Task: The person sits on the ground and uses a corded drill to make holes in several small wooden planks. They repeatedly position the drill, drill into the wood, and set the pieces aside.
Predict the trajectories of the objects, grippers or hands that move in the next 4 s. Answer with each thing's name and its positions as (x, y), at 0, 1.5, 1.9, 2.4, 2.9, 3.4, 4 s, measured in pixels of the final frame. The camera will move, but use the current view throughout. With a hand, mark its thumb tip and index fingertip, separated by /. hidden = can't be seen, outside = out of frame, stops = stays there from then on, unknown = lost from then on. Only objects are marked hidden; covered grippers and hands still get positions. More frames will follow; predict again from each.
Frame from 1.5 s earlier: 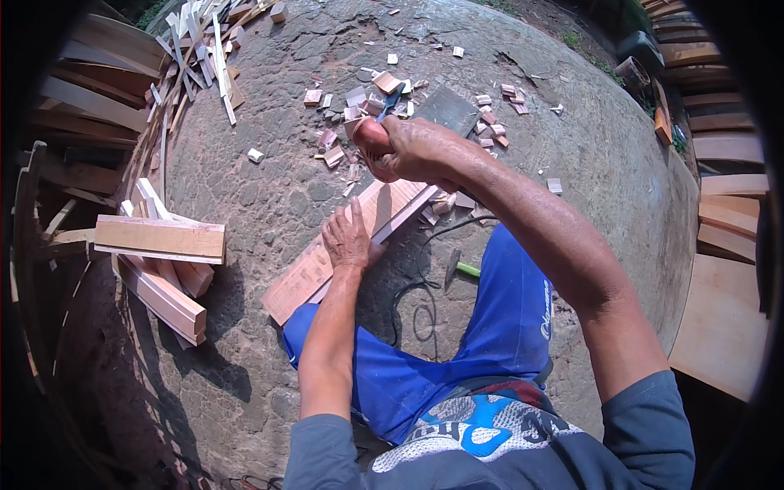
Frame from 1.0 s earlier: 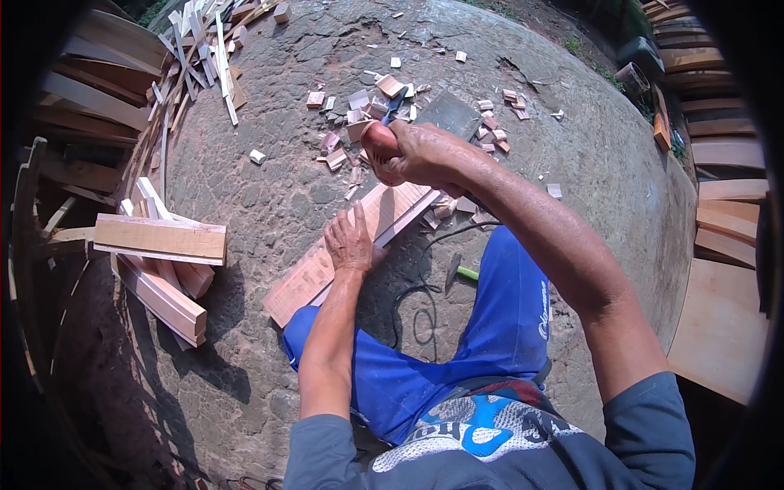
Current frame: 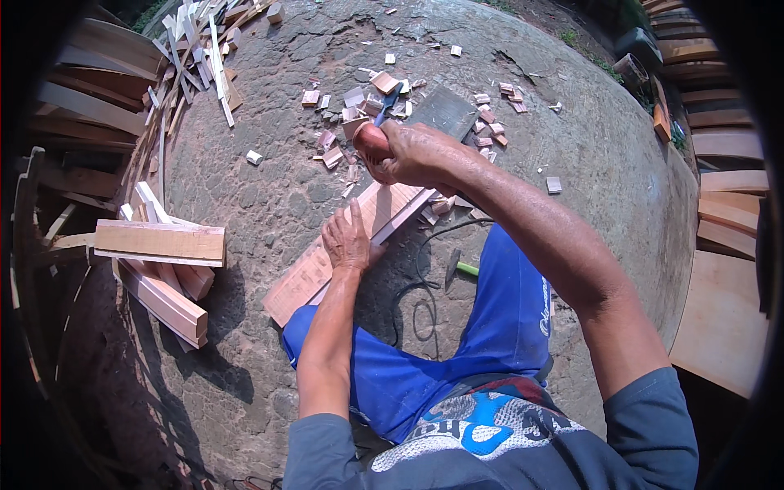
red corded drill: (374, 146) (374, 147) (368, 148) (386, 111) (517, 168) (518, 169) (503, 171)
pinkish grooved wooden plank: (349, 249) (344, 238) (342, 240) (346, 233) (352, 234) (337, 212) (322, 239)
left hand: (382, 246)/(351, 198) (382, 241)/(346, 196) (379, 241)/(343, 197) (381, 240)/(341, 196) (366, 247)/(340, 228) (352, 206)/(312, 203) (286, 264)/(296, 254)
right hand: (378, 169)/(394, 147) (383, 171)/(389, 144) (380, 171)/(385, 142) (395, 135)/(402, 91) (539, 184)/(531, 168) (531, 190)/(533, 161) (515, 193)/(520, 161)

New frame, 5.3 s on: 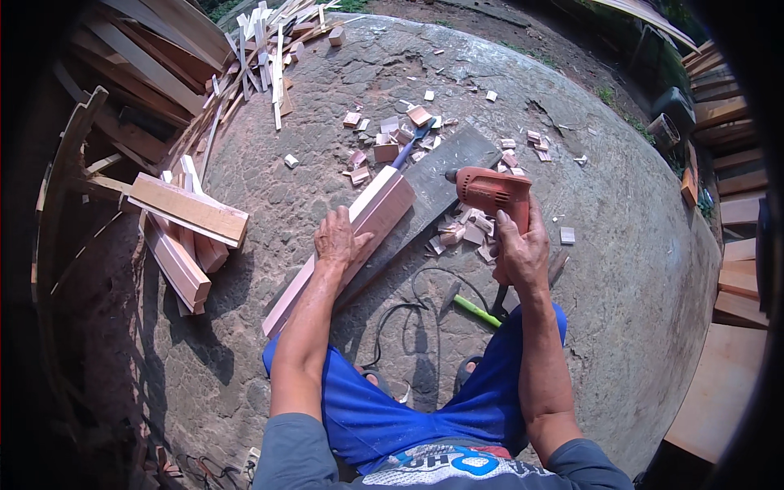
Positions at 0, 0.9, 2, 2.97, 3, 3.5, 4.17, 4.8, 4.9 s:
red corded drill: (494, 194) (501, 198) (482, 199) (446, 204) (446, 204) (435, 205) (381, 156) stops
pinkish grooved wooden plank: (341, 249) (357, 256) (345, 251) (346, 260) (346, 260) (342, 262) (350, 259) stops
left hand: (370, 241)/(346, 213) (391, 235)/(401, 205) (401, 243)/(380, 194) (410, 251)/(390, 206) (410, 251)/(391, 206) (407, 252)/(384, 204) (394, 260)/(359, 216) stops
right hand: (500, 215)/(517, 188) (509, 219)/(526, 194) (491, 223)/(508, 193) (454, 222)/(469, 192) (455, 222)/(469, 192) (444, 226)/(457, 187) (385, 171)/(398, 153) (388, 170)/(397, 147) (390, 171)/(397, 147)

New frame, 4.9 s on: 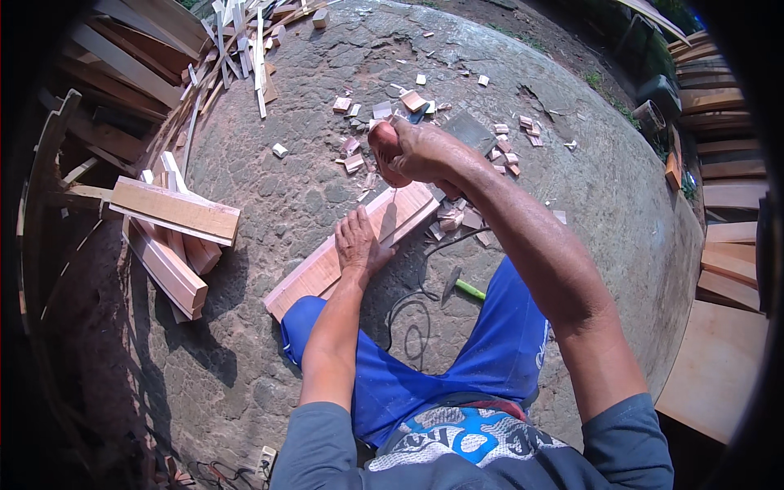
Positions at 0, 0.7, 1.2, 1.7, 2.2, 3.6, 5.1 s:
right hand: (397, 163)/(402, 137) (391, 173)/(401, 148) (396, 173)/(409, 149) (395, 173)/(408, 151) (397, 176)/(411, 155) stops

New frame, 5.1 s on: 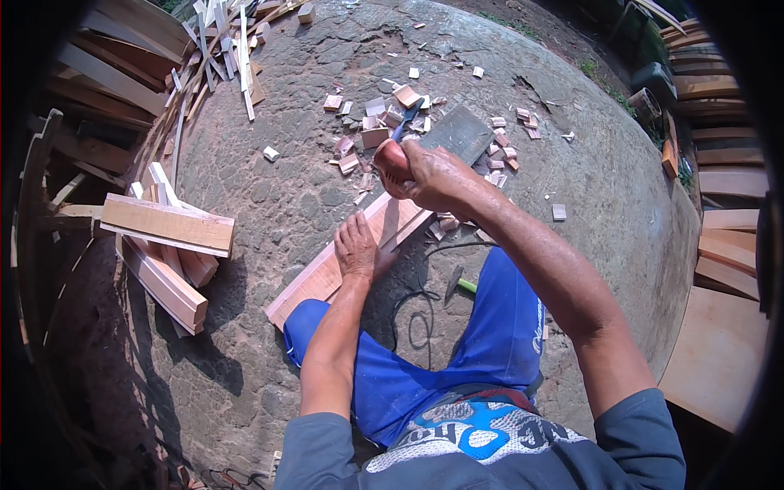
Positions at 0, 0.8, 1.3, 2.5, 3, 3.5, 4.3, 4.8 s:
red corded drill: (392, 165) (395, 165) (395, 167) (392, 165) (392, 167) (390, 166) (419, 140) (489, 192)
pinkish grooved wooden plank: (352, 256) (352, 256) (353, 256) (352, 254) (353, 254) (349, 250) (352, 243) (348, 233)
left hand: (389, 248)/(357, 210) (392, 247)/(359, 209) (392, 244)/(361, 211) (391, 247)/(359, 208) (393, 246)/(360, 209) (389, 241)/(355, 206) (392, 247)/(363, 199) (371, 241)/(364, 199)
right hand: (396, 184)/(411, 161) (400, 187)/(414, 165) (401, 187)/(414, 165) (400, 186)/(410, 162) (405, 186)/(412, 163) (406, 186)/(404, 161) (424, 168)/(437, 124) (491, 214)/(513, 174)

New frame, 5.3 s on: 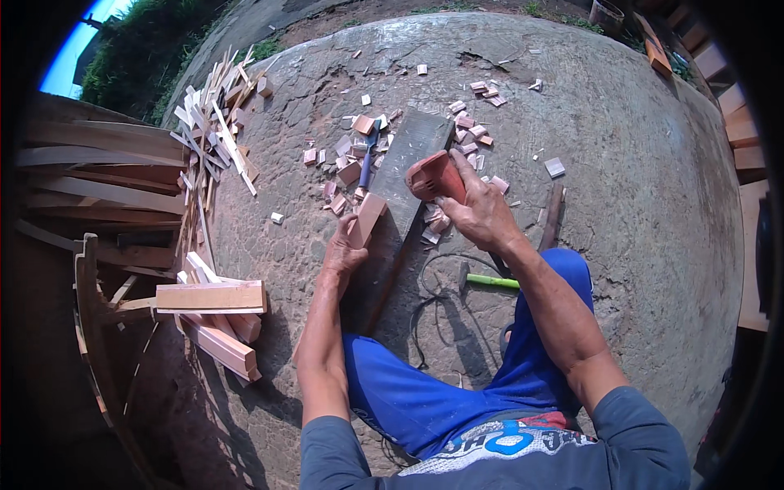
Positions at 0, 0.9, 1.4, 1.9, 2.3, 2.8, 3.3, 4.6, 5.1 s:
red corded drill: (436, 179) (445, 180) (441, 175) (438, 193) (418, 207) (414, 211) (403, 209) (367, 209) (374, 209)
pinkish grooved wooden plank: (352, 249) (355, 244) (350, 277) (352, 274) (354, 276) (353, 278) (350, 282) (357, 282) (357, 283)
left hand: (364, 251)/(358, 215) (364, 255)/(359, 215) (383, 257)/(379, 225) (389, 249)/(386, 224) (392, 248)/(361, 219) (393, 249)/(360, 221) (391, 255)/(349, 229) (389, 265)/(349, 235) (389, 263)/(351, 235)
right hand: (442, 202)/(458, 149) (450, 205)/(468, 153) (447, 199)/(463, 147) (448, 213)/(462, 160) (429, 225)/(431, 177) (427, 227)/(424, 180) (417, 225)/(412, 178) (385, 223)/(363, 189) (395, 222)/(372, 185)

